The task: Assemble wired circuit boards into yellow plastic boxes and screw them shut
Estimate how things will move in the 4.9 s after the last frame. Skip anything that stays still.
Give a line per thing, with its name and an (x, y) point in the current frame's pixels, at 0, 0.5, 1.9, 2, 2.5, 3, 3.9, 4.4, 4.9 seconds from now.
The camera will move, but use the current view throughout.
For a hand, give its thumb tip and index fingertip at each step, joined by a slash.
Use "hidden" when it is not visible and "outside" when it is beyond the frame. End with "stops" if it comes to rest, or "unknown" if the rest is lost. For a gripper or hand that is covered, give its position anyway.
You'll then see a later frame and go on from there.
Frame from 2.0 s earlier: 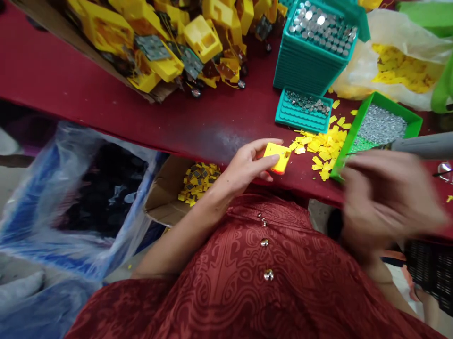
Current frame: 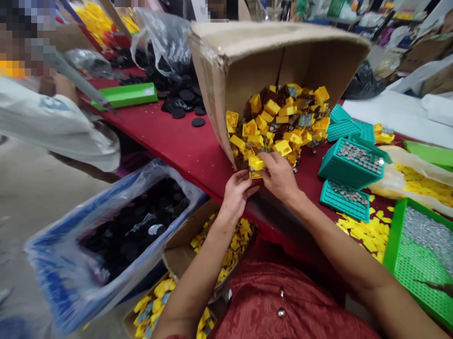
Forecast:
open yellow box with wired circuit board: (257, 163) (300, 194) (300, 186) (302, 187) (310, 190) (321, 194) (304, 202) (285, 211) (281, 212)
open yellow box with wired circuit board: hidden (281, 198) hidden hidden (302, 188) (298, 184) stops
left hand: (254, 178)/(247, 171) (283, 204)/(283, 191) (287, 194)/(288, 174) (284, 194)/(286, 179) (296, 188)/(298, 184) (286, 172)/(286, 167) (297, 208)/(309, 197) (293, 204)/(288, 205) (279, 222)/(284, 204)
right hand: (262, 167)/(256, 156) (293, 199)/(296, 197) (289, 186)/(292, 180) (291, 184)/(292, 181) (306, 187)/(304, 182) (326, 187)/(326, 179) (336, 219)/(333, 207) (317, 213)/(313, 208) unknown

